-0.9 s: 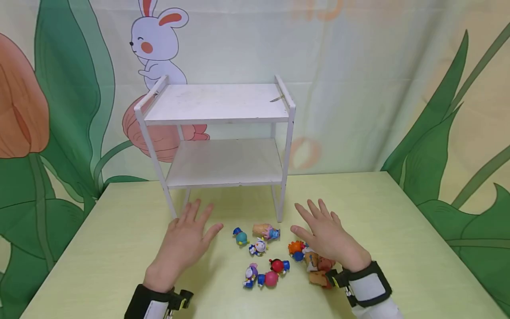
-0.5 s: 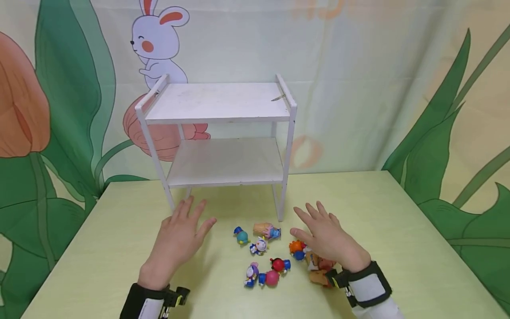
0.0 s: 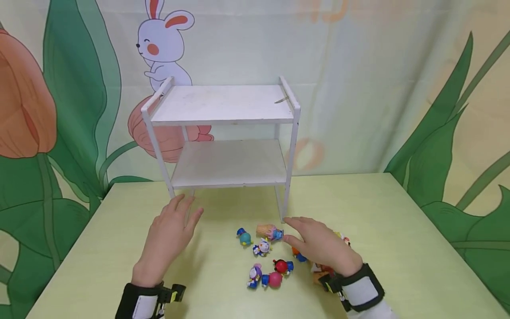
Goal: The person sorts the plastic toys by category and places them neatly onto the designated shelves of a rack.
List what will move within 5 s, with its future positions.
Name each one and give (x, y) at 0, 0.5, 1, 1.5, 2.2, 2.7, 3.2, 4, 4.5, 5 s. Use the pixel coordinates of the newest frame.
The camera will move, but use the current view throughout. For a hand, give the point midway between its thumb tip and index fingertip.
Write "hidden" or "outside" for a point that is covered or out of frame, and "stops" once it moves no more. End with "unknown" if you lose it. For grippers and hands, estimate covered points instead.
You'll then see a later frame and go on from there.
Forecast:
white and blue figurine with yellow headdress: (262, 248) (262, 248) (262, 248) (262, 248) (257, 249) (255, 249) (255, 245) (255, 237) (254, 234) (254, 228)
left hand: (199, 199) (177, 190) (176, 184) stops
right hand: (274, 222) (261, 224) (257, 225) (258, 227) (254, 239) (253, 242) (252, 237) (251, 229) (250, 227) (248, 222)

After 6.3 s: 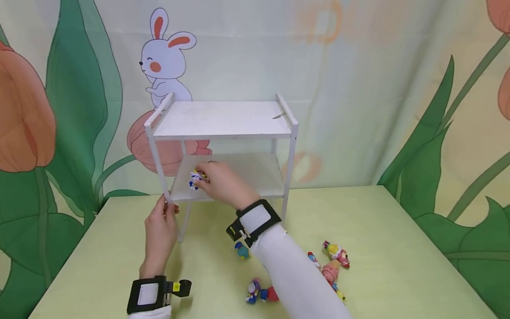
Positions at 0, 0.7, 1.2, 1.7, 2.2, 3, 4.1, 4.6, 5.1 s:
white and blue figurine with yellow headdress: (196, 179) (181, 175) (180, 180) stops
right hand: (197, 175) (183, 170) (182, 173) (181, 167) (188, 174) (218, 196) (265, 220) (251, 245) (247, 269)

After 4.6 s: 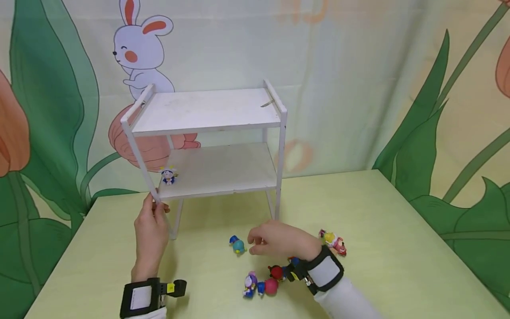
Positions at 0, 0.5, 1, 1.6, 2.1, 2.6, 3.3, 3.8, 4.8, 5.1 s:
figurine with purple headdress: (250, 284) (250, 284) (248, 285) (246, 280) (245, 275) (243, 266) (240, 245) (227, 213) (189, 175) (185, 172)
right hand: (244, 239) (242, 263) (242, 268) (238, 265) (236, 261) (235, 254) (234, 237) (221, 208) (188, 172) (186, 171)

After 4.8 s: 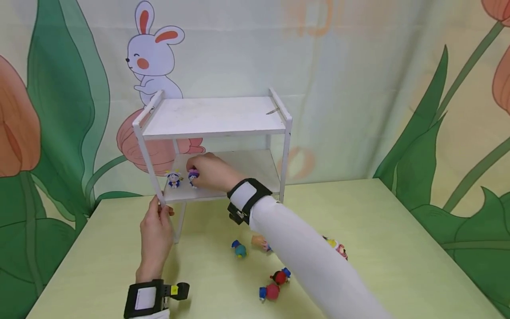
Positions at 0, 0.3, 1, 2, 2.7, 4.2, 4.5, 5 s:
right hand: (193, 175) (191, 174) (190, 174) (188, 171) (219, 186) (240, 231) (236, 239) (235, 243)

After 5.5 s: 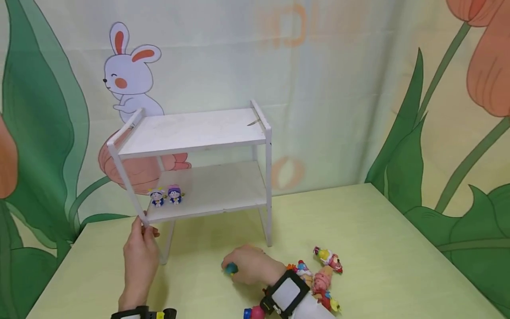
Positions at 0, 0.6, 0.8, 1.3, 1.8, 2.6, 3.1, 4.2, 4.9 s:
figurine with teal headdress: (230, 269) (232, 263) (235, 257) (238, 246) (239, 240) (232, 228) (209, 204) (195, 191) (191, 191)
right hand: (225, 261) (226, 256) (226, 250) (230, 241) (231, 235) (224, 221) (203, 200) (192, 190) (188, 189)

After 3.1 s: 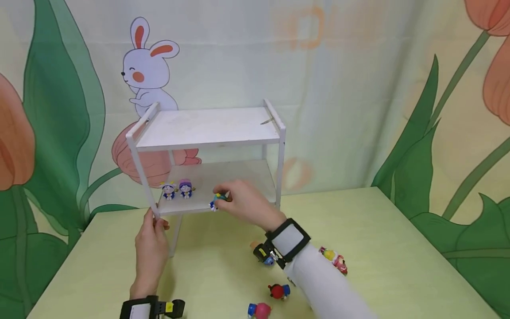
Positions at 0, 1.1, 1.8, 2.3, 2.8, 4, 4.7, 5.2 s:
figurine with teal headdress: (219, 199) (204, 186) stops
right hand: (213, 195) (202, 185) (199, 184) (199, 183) (196, 176) (284, 209) (288, 224) (279, 236)

